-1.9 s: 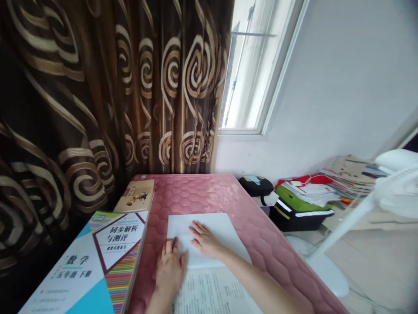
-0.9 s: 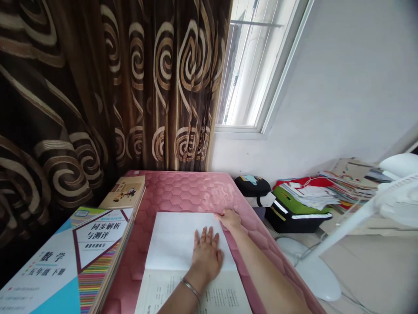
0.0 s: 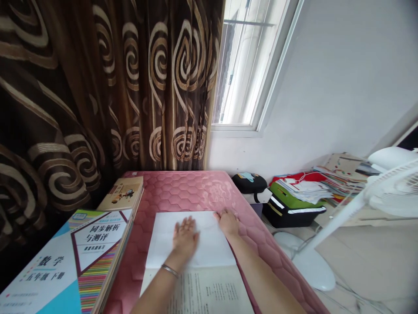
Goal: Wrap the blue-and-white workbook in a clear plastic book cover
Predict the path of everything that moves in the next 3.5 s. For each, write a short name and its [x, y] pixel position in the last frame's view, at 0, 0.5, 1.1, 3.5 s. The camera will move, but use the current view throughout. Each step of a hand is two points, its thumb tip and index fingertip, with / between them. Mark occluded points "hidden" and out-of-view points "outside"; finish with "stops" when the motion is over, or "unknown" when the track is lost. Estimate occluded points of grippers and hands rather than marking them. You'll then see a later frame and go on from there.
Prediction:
white-and-tan Chinese workbook: [193, 266] [196, 266] [196, 265] [210, 263]
left hand: [198, 233]/[195, 221] [178, 230]/[176, 217] [171, 227]/[165, 218] [149, 269]/[157, 276]
right hand: [217, 212]/[221, 214] [176, 223]/[176, 215] [205, 221]/[208, 213] [248, 239]/[259, 249]

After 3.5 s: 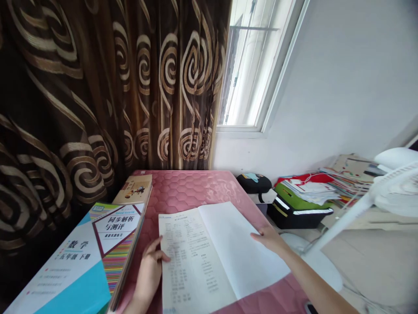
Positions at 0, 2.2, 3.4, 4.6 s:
white-and-tan Chinese workbook: [216, 253] [189, 252] [188, 246] [193, 247]
left hand: [161, 256]/[168, 262] [152, 277]/[152, 265] [158, 267]/[156, 258] [161, 266]/[160, 255]
right hand: [252, 233]/[262, 241] [169, 271]/[166, 250] [206, 277]/[206, 255] [162, 242]/[160, 228]

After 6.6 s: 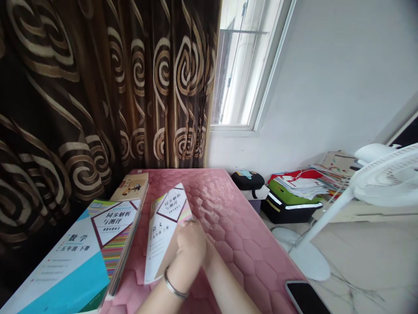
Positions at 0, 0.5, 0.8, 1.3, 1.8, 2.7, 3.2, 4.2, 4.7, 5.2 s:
white-and-tan Chinese workbook: [168, 229] [177, 239] [191, 233] [194, 233] [194, 233] [193, 236] [192, 233] [190, 217] stops
left hand: [191, 233]/[193, 229] [202, 252]/[202, 242] [203, 233]/[198, 220] [185, 219]/[178, 209] [182, 205]/[175, 198] [184, 217]/[181, 206] [181, 243]/[179, 228] [173, 249]/[176, 230] [188, 249]/[192, 239] [168, 248]/[171, 240]

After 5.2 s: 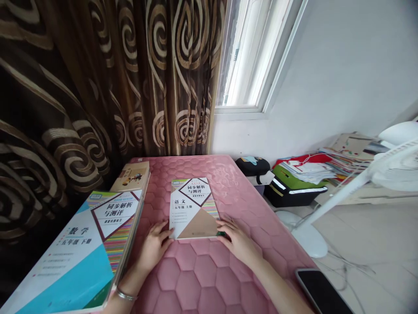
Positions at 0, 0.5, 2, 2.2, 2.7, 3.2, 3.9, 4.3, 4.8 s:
left hand: [171, 237]/[175, 230] [168, 237]/[172, 230] [170, 238]/[172, 233] [177, 240]/[174, 233] [175, 240]/[176, 232] [154, 222]/[159, 215] [159, 202]/[159, 196] [161, 211]/[164, 210] [190, 236]/[192, 233]
right hand: [218, 235]/[215, 232] [224, 234]/[218, 232] [223, 228]/[221, 233] [213, 218]/[217, 226] [197, 187]/[195, 179] [206, 191]/[210, 185] [227, 215]/[227, 221] [227, 215]/[228, 219] [199, 236]/[200, 234]

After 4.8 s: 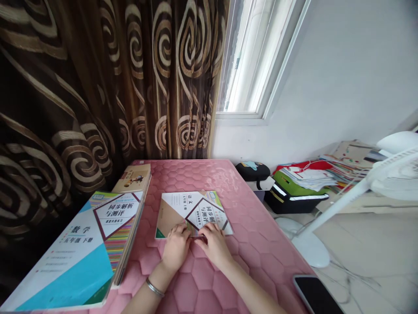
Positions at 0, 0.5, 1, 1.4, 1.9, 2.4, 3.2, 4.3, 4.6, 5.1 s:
left hand: [190, 239]/[192, 236] [172, 236]/[176, 235] [155, 236]/[162, 235] [170, 235]/[174, 237] [172, 235]/[176, 236] [153, 239]/[162, 237] [174, 228]/[178, 227] [174, 218]/[179, 214] [192, 246]/[194, 241] [172, 247]/[178, 244]
right hand: [198, 239]/[199, 237] [215, 233]/[216, 232] [233, 232]/[228, 232] [218, 235]/[216, 231] [214, 234]/[212, 231] [231, 231]/[228, 231] [204, 197]/[203, 196] [214, 212]/[214, 214] [201, 241]/[199, 237] [217, 242]/[215, 241]

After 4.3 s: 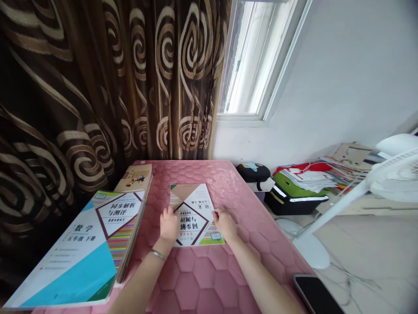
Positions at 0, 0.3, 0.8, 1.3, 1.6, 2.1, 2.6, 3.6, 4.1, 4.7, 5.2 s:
left hand: [175, 217]/[180, 214] [193, 245]/[195, 241] [173, 246]/[179, 243] [172, 246]/[178, 246] [191, 245]/[194, 244] [165, 244]/[172, 245] [181, 239]/[184, 241] [167, 215]/[168, 212] [188, 227]/[190, 227] [190, 225]/[191, 229] [164, 225]/[166, 229]
right hand: [215, 212]/[214, 213] [202, 240]/[200, 236] [218, 242]/[215, 241] [216, 244]/[215, 240] [198, 246]/[198, 240] [224, 242]/[219, 239] [212, 211]/[210, 203] [225, 220]/[223, 218] [225, 221]/[222, 219] [202, 225]/[202, 226] [232, 224]/[230, 224]

